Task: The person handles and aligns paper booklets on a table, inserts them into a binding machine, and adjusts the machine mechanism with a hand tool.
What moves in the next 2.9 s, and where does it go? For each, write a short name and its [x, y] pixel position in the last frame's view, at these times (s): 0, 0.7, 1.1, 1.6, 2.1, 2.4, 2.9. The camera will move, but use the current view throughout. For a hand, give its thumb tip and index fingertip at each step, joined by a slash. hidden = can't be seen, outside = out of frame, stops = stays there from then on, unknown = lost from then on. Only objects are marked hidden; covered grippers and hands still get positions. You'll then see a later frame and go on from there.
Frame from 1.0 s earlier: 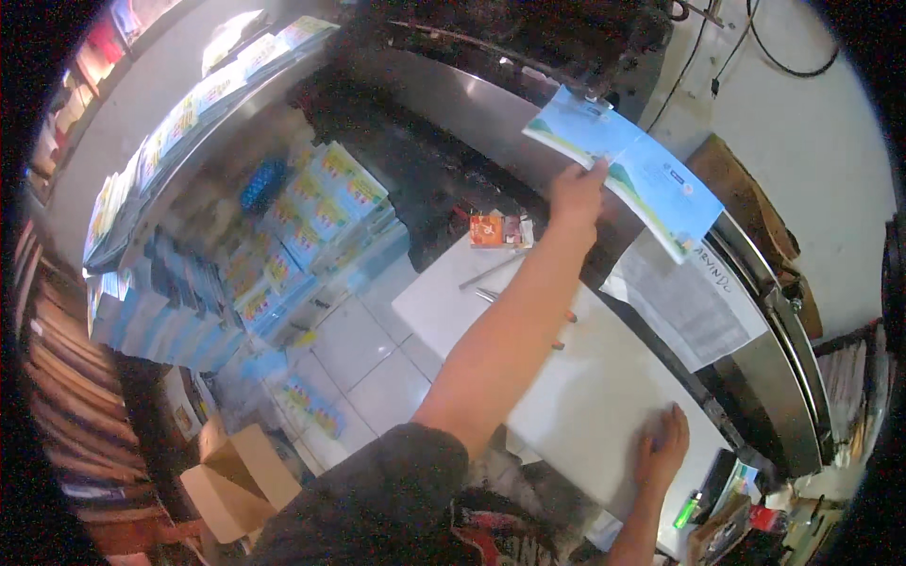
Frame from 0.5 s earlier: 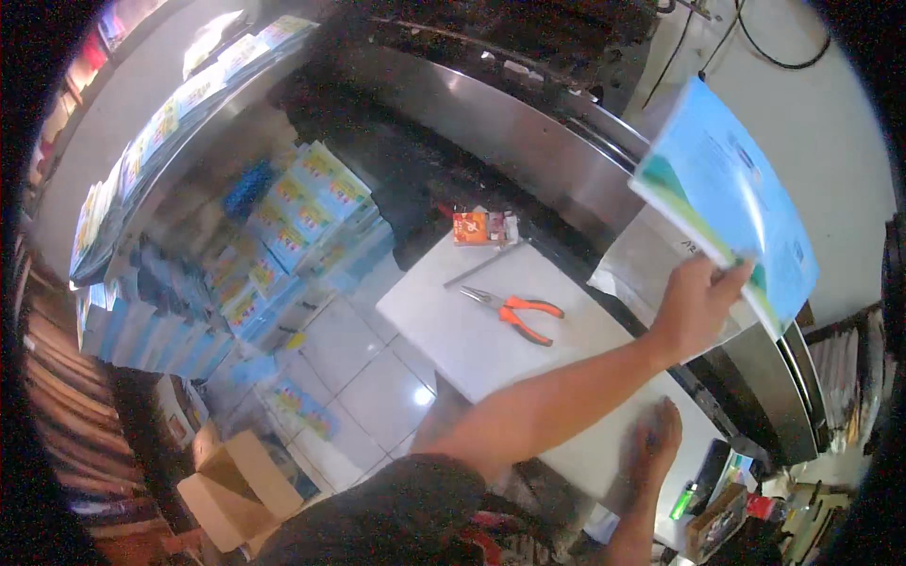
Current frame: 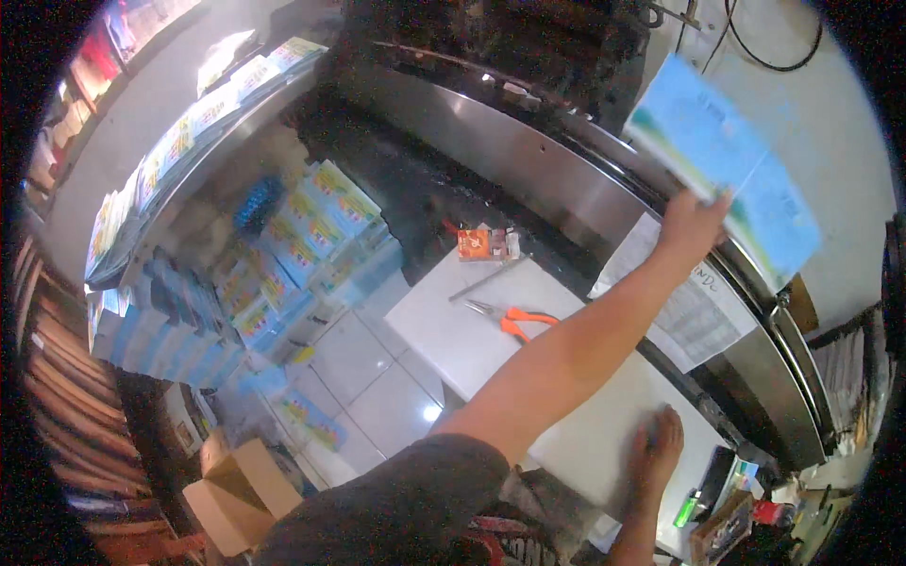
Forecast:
blue paper booklet: [728, 170] [684, 233] stops
left hand: [730, 198]/[729, 203] [594, 224]/[596, 232] [463, 98]/[453, 86] [473, 91]/[455, 63] [431, 154]/[420, 151] [448, 147]/[442, 143] [446, 144]/[440, 140]

